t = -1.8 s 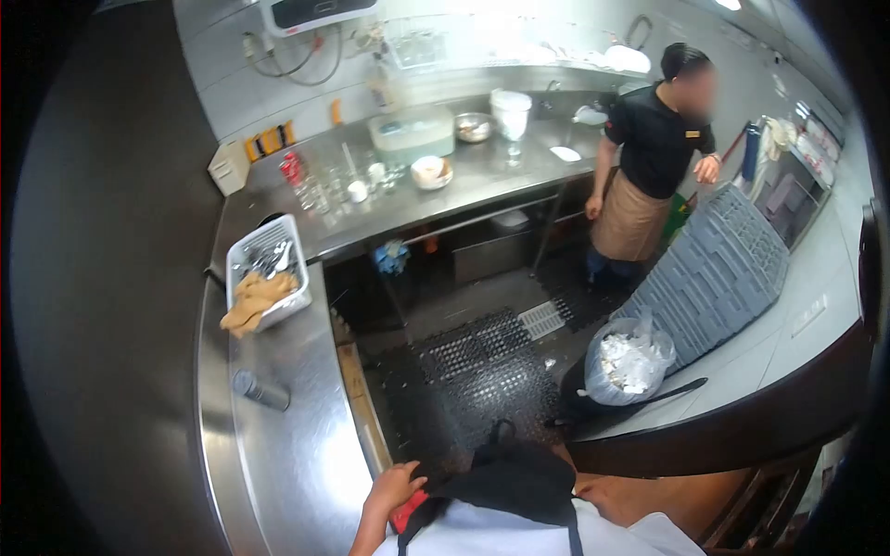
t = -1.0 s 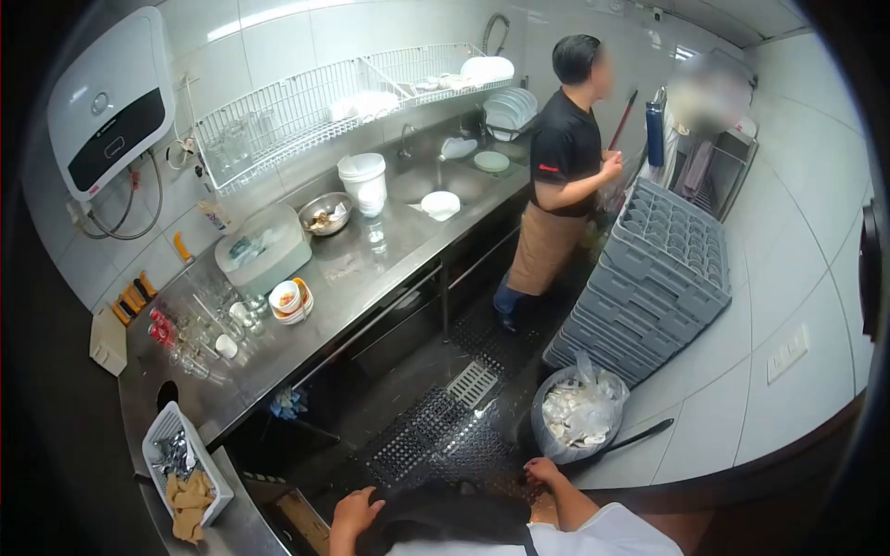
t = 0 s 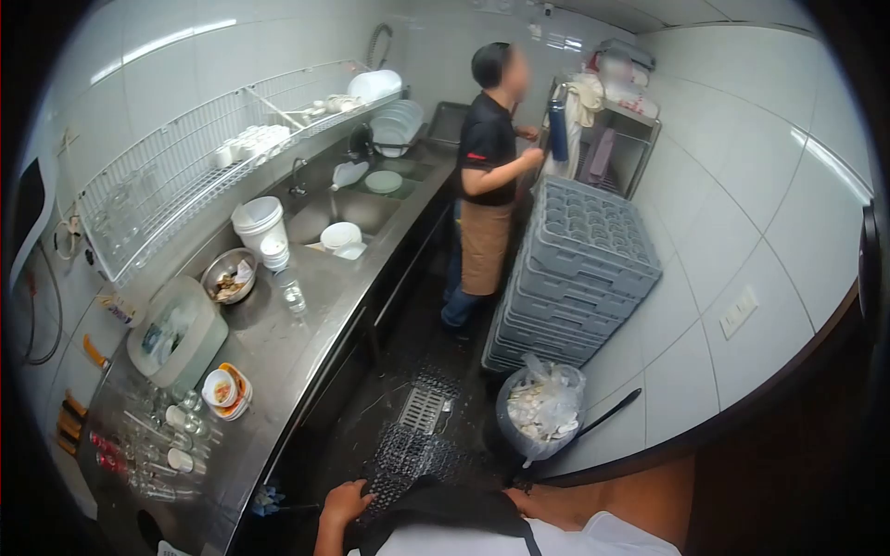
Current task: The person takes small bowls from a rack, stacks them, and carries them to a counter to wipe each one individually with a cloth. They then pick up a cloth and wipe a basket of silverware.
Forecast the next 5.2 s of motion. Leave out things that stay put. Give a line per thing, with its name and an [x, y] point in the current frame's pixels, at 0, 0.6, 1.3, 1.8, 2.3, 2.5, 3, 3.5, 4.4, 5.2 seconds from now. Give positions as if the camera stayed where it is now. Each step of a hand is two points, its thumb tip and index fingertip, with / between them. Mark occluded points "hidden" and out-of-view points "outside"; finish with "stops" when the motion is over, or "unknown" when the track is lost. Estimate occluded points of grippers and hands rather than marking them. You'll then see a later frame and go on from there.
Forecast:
left hand: [376, 497]/[365, 482] [418, 500]/[404, 487] [416, 513]/[404, 501] [306, 554]/[297, 539] [279, 554]/[273, 538] [277, 541]/[273, 524] [325, 436]/[324, 419] [374, 271]/[374, 267] [357, 99]/[355, 99] [345, 100]/[331, 103]
right hand: [494, 501]/[493, 499] [522, 496]/[521, 500] [521, 486]/[517, 489] [437, 520]/[439, 520] [385, 515]/[386, 507] [382, 504]/[390, 501] [415, 463]/[417, 462] [443, 355]/[443, 357] [367, 101]/[373, 102] [352, 106]/[351, 99]

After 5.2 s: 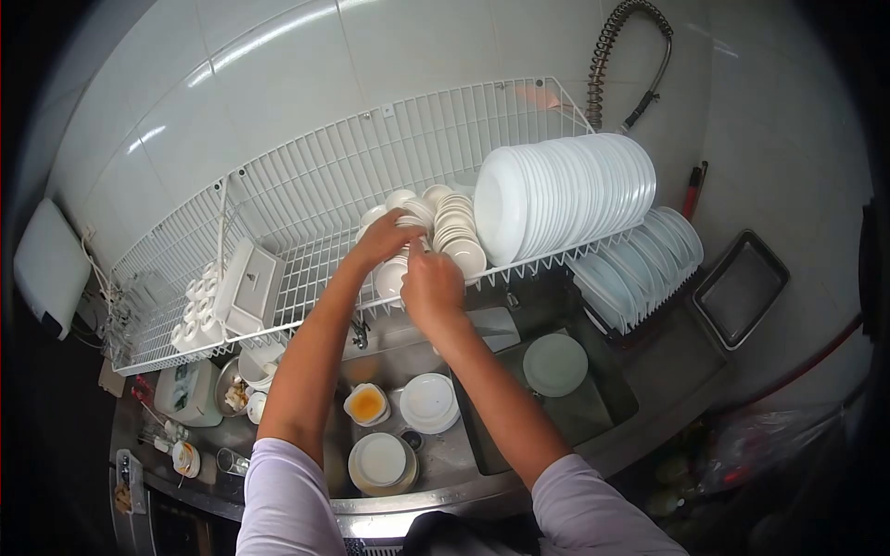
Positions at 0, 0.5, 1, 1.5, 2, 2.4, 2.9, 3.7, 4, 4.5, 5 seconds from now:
stack of small white bowls: [398, 264] [403, 251] [314, 269] [327, 449] [349, 495] [371, 511] [364, 509] [341, 516] [331, 526] outside outside
stack of small white bowls: [458, 236] [458, 236] [458, 236] [458, 236] [458, 236] [458, 236] [438, 225] [436, 212] [445, 208] [452, 218] [321, 263]
left hand: [423, 231]/[408, 219] [392, 216]/[384, 220] [290, 238]/[312, 231] [296, 414]/[332, 410] [342, 475]/[362, 478] [353, 488]/[383, 494] [345, 487]/[373, 493] [321, 496]/[344, 499] [307, 510]/[325, 506] outside/[310, 547] outside
right hand: [410, 275]/[419, 245] [395, 253]/[402, 232] [306, 270]/[311, 243] [329, 458]/[319, 442] [342, 509]/[329, 491] [422, 268]/[448, 227] [422, 257]/[445, 214] [429, 245]/[439, 200] [447, 227]/[449, 194] [420, 203]/[422, 213] [284, 263]/[291, 258]

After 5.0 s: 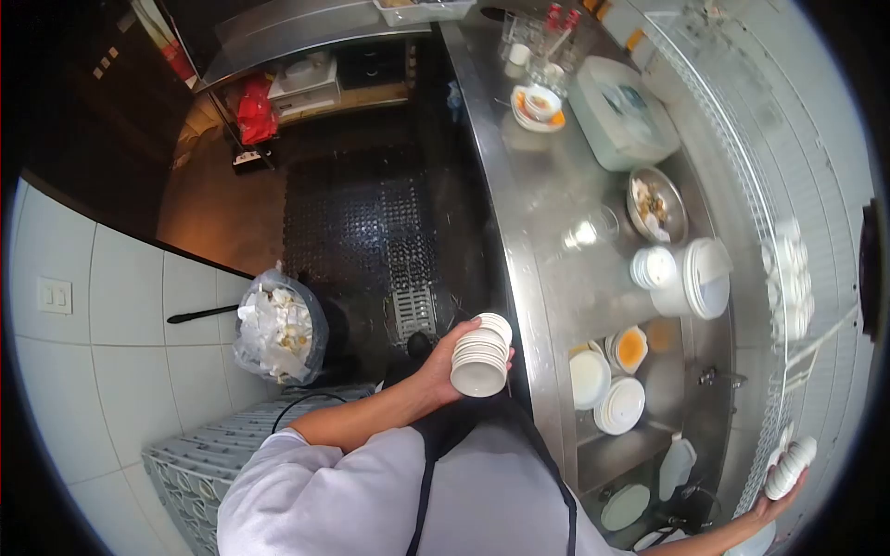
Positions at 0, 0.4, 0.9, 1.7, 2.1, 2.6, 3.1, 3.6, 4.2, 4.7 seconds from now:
stack of small white bowls: [481, 356] [363, 256] [283, 114] [265, 37] [269, 30] [291, 16] [321, 11] [317, 6] outside outside
stack of small white bowls: [788, 468] [690, 311] [476, 27] [344, 14] [337, 1] outside outside outside outside outside
left hand: [478, 319]/[504, 330] [346, 225]/[381, 229] [265, 102]/[296, 94] [255, 33]/[269, 31] [257, 29]/[273, 26] [282, 13]/[291, 10] [308, 3]/[313, 13] [319, 6]/[308, 2] [327, 1]/outside outside
right hand: [801, 468]/[801, 449] [708, 306]/[699, 283] [471, 14]/[474, 13] [341, 15]/[345, 13] [331, 2]/outside outside [318, 0]/[324, 7] outside/[325, 2] outside outside

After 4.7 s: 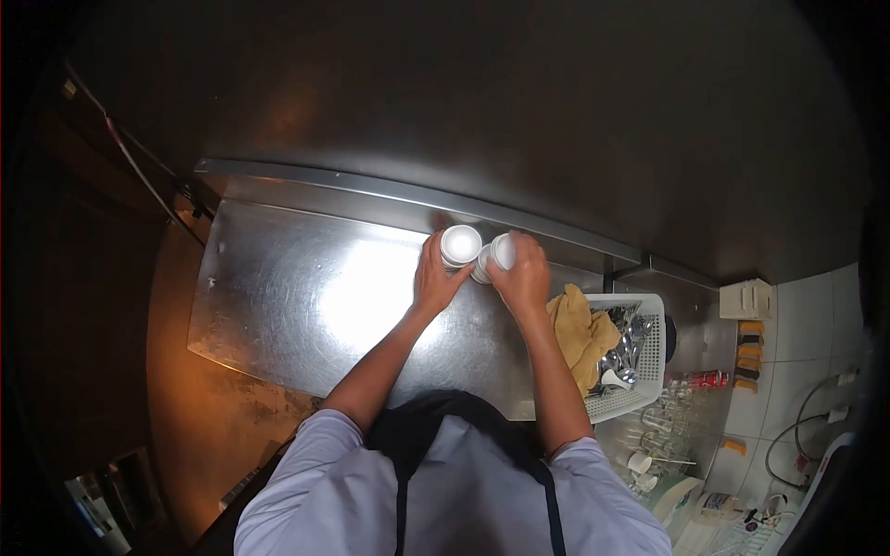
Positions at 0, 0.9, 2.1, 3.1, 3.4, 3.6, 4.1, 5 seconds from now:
left hand: [471, 266]/[441, 231] [437, 286]/[418, 258] outside unknown
right hand: [493, 259]/[511, 233] [481, 318]/[500, 304] outside outside outside outside outside unknown

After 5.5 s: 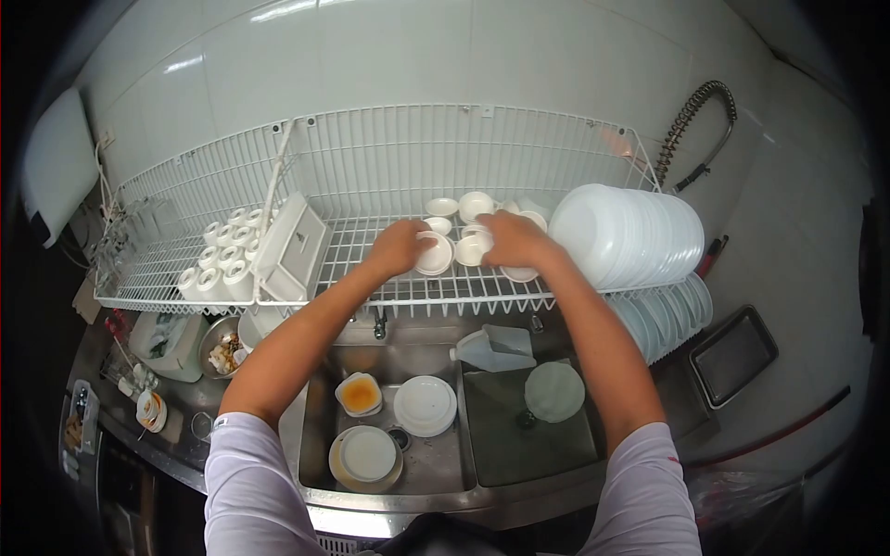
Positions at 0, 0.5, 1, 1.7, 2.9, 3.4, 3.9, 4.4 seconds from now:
stack of small white bowls: [432, 253] [432, 252] [429, 244] [372, 226] [366, 222] [382, 217] [399, 221] [353, 256]
small white bowl: [476, 236] [485, 229] [427, 228] hidden hidden hidden hidden hidden
small white bowl: [471, 250] [471, 250] [471, 250] [414, 229] hidden hidden hidden hidden
left hand: [433, 242]/[427, 236] [431, 240]/[429, 237] [417, 202]/[442, 223] [347, 203]/[367, 212] [330, 200]/[365, 207] [382, 204]/[367, 191] [408, 207]/[384, 175] [318, 230]/[357, 219]
right hand: [487, 261]/[484, 223] [499, 222]/[498, 214] [433, 203]/[441, 213] [436, 226]/[450, 222] [364, 195]/[376, 192] [370, 227]/[376, 196] [417, 246]/[401, 194] [354, 246]/[355, 197]

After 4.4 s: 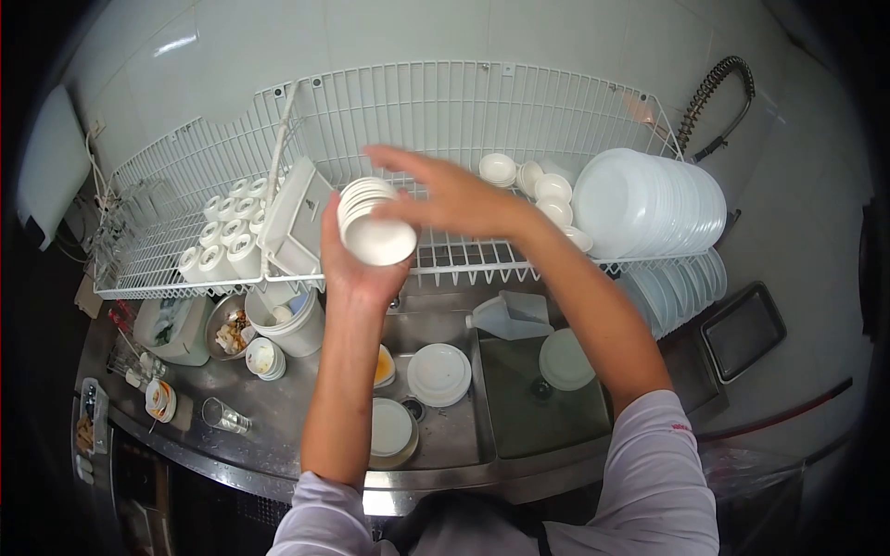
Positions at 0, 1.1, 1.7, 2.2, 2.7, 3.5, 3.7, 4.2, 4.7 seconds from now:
stack of small white bowls: [375, 222] [352, 452] [428, 454] [484, 458] [541, 457] [542, 475] [544, 464] [547, 464] [515, 458]
left hand: [334, 194]/[378, 180] [317, 435]/[336, 431] [414, 408]/[442, 404] [590, 406]/[595, 405] [545, 449]/[555, 447] [510, 456]/[525, 452] [520, 451]/[540, 443] [524, 452]/[545, 444] [498, 443]/[527, 431]
right hand: [380, 210]/[377, 156] [493, 190]/[489, 175] [494, 317]/[494, 295] [528, 474]/[528, 460] [554, 456]/[552, 445] [556, 478]/[543, 469] [593, 465]/[571, 440] [701, 326]/[692, 308] [705, 374]/[696, 370]

